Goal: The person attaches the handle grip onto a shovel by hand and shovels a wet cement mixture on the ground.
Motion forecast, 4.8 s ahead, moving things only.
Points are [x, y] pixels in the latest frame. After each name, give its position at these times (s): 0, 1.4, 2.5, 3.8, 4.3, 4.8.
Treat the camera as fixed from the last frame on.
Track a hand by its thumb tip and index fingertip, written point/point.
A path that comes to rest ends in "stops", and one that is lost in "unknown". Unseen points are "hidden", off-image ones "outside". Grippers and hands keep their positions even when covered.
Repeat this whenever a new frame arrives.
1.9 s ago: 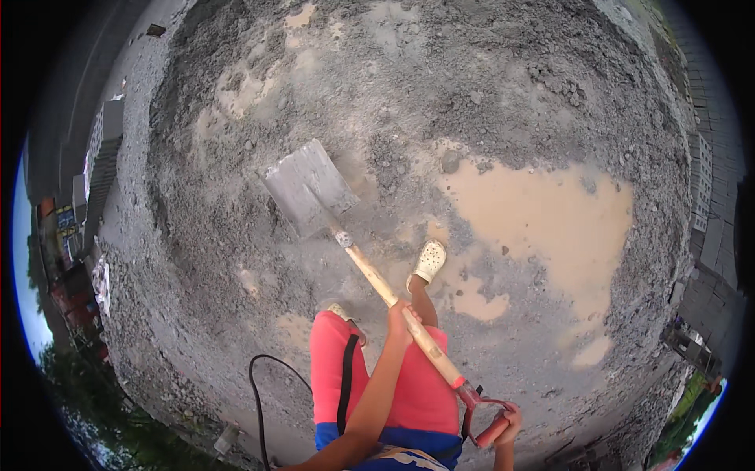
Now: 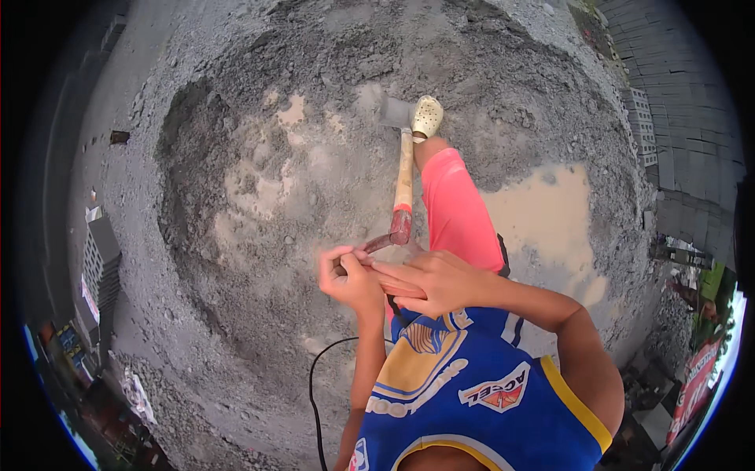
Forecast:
shovel with wooden shaft and red grip: [405, 179] [377, 166] [395, 203] [498, 255] [494, 270] [484, 310]
left hand: [343, 247]/[349, 243] [339, 220]/[341, 217] [387, 248]/[382, 246] [515, 334]/[509, 326] [480, 232]/[481, 239] [481, 293]/[481, 295]
right hand: [401, 296]/[381, 263] [356, 249]/[360, 237] [392, 276]/[396, 269] [536, 344]/[533, 336] [527, 352]/[528, 352] [529, 378]/[529, 380]

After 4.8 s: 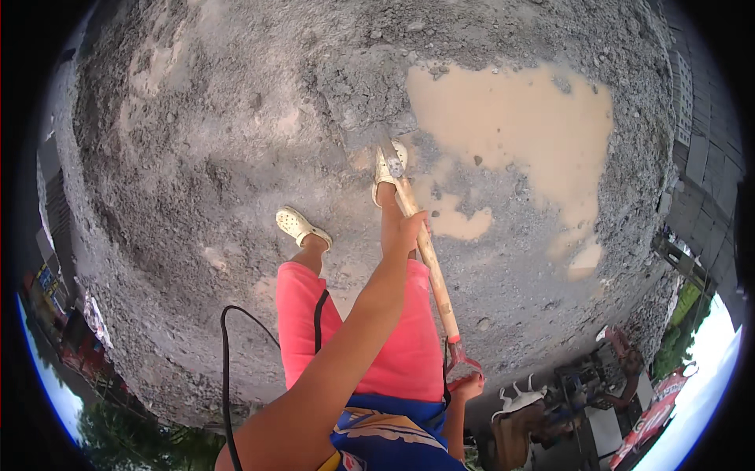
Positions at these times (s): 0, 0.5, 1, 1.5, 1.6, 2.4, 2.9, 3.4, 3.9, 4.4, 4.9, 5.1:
shovel with wooden shaft and red grip: [425, 244] [379, 201] [192, 359] [310, 425] [310, 409] [266, 283] [186, 387] [172, 400] [166, 342] [201, 423] hidden hidden
left hand: [423, 214]/[423, 218] [346, 182]/[353, 185] [200, 366]/[204, 366] [322, 407]/[321, 404] [318, 390]/[318, 388] [322, 246]/[331, 244] [322, 269]/[327, 253] [215, 415]/[222, 370] [159, 357]/[181, 322] [239, 327]/[255, 344] [55, 239]/[90, 227] unknown
right hand: [474, 372]/[472, 374] [569, 281]/[562, 283] [124, 287]/[123, 285] [298, 405]/[292, 409] [291, 382]/[286, 386] [403, 409]/[408, 375] outside [311, 465]/[299, 435] [225, 410]/[214, 388] outside unknown

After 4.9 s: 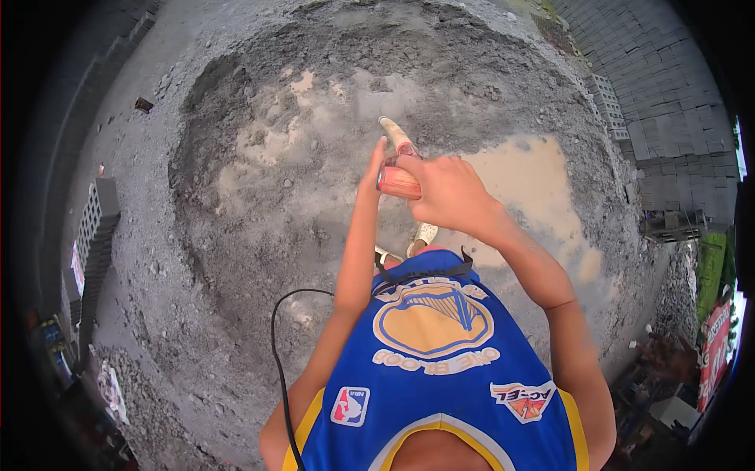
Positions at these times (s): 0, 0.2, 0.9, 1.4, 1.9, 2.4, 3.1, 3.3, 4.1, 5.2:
shovel with wooden shaft and red grip: [398, 137] [378, 116] [365, 70] [364, 68] [376, 79] [378, 89] [371, 123] [376, 131] [393, 137] [452, 245]
left hand: [394, 139]/[408, 147] [352, 122]/[362, 122] [333, 86]/[339, 82] [338, 92]/[342, 87] [362, 97]/[362, 93] [359, 121]/[357, 118] [359, 177]/[357, 183] [361, 183]/[359, 190] [385, 178]/[383, 187] [447, 222]/[445, 226]
right hand: [425, 191]/[415, 174] [396, 133]/[389, 127] [355, 103]/[356, 100] [354, 109]/[352, 103] [375, 115]/[379, 113] [368, 140]/[372, 139] [362, 199]/[366, 199] [364, 204]/[367, 205] [394, 195]/[395, 194] [500, 316]/[502, 318]

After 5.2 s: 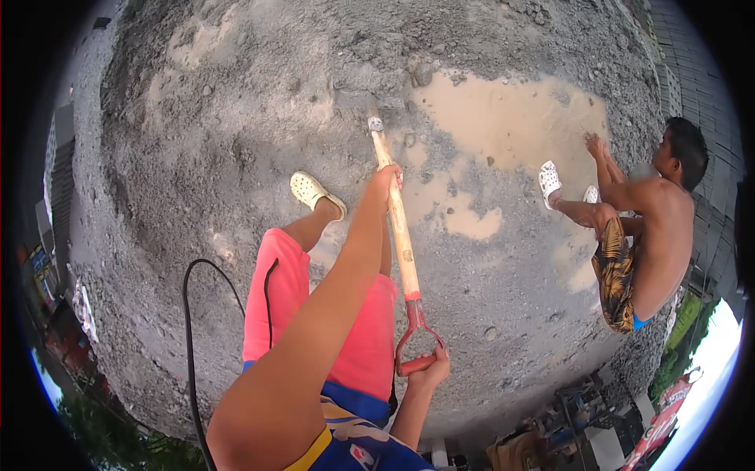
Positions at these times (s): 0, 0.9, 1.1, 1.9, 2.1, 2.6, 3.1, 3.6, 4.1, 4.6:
shovel with wooden shaft and red grip: [396, 210] [287, 159] [162, 243] [282, 371] [266, 360] [293, 295] [291, 287] [44, 244] hidden hidden
left hand: [404, 166]/[399, 171] [255, 168]/[262, 171] [159, 266]/[165, 266] [292, 353]/[295, 347] [274, 346]/[276, 343] [303, 276]/[306, 278] [293, 257]/[298, 256] [160, 73]/[179, 73] unknown
right hand: [439, 349]/[443, 350] [497, 22]/outside [104, 52]/[101, 37] [300, 349]/[295, 347] [271, 354]/[267, 347] [308, 304]/[310, 274] [450, 334]/[440, 307] unknown

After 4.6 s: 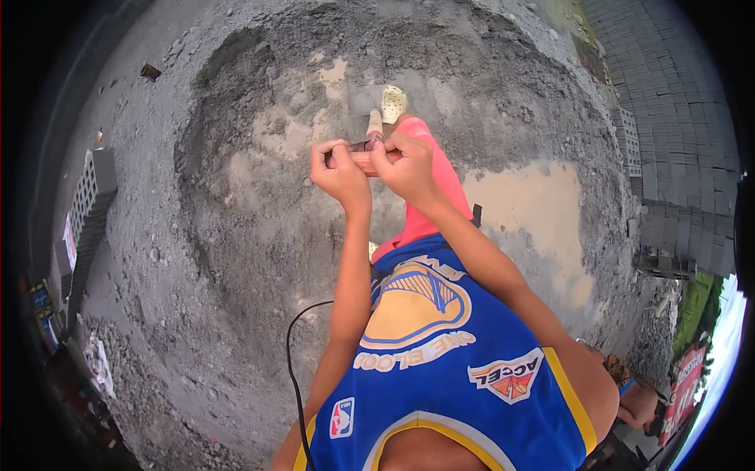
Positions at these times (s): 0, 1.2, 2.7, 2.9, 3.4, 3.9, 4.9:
shovel with wooden shaft and red grip: [375, 125] [350, 101] [366, 145] [394, 141] [452, 221] [458, 251] [342, 278]
left hand: [337, 140]/[343, 140] [332, 131]/[329, 126] [375, 199]/[372, 211] [400, 192]/[393, 201] [451, 209]/[450, 214] [464, 248]/[465, 253] [338, 282]/[343, 277]
right hand: [376, 138]/[385, 147] [357, 148]/[352, 139] [383, 223]/[385, 217] [416, 212]/[414, 208] [499, 313]/[496, 307] [517, 321]/[518, 323] [395, 187]/[394, 190]

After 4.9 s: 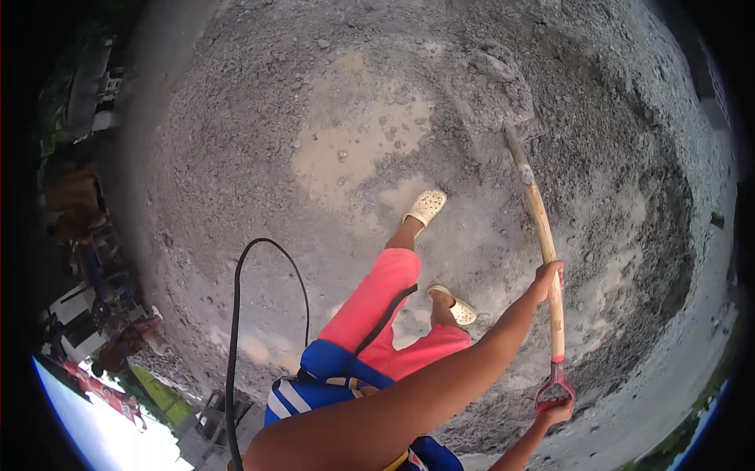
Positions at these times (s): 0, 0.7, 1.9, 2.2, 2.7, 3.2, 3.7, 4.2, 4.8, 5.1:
shovel with wooden shaft and red grip: [547, 250] [229, 99] [459, 284] [466, 328] [564, 458] outside [581, 465] [624, 450] [664, 423] [659, 412]
left hand: [563, 263]/[560, 271] [249, 136]/[257, 140] [452, 237]/[446, 238] [450, 240]/[447, 241] [546, 411]/[536, 413] [574, 417]/[571, 418] [576, 441]/[572, 439] [619, 427]/[613, 428] [664, 425]/[663, 422] [662, 407]/[662, 409]
right hand: [571, 396]/[568, 391] [275, 172]/[275, 166] [477, 414]/[478, 400] [490, 450]/[502, 438] outside outside outside outside [642, 448]/[653, 435] [638, 432]/[647, 422]

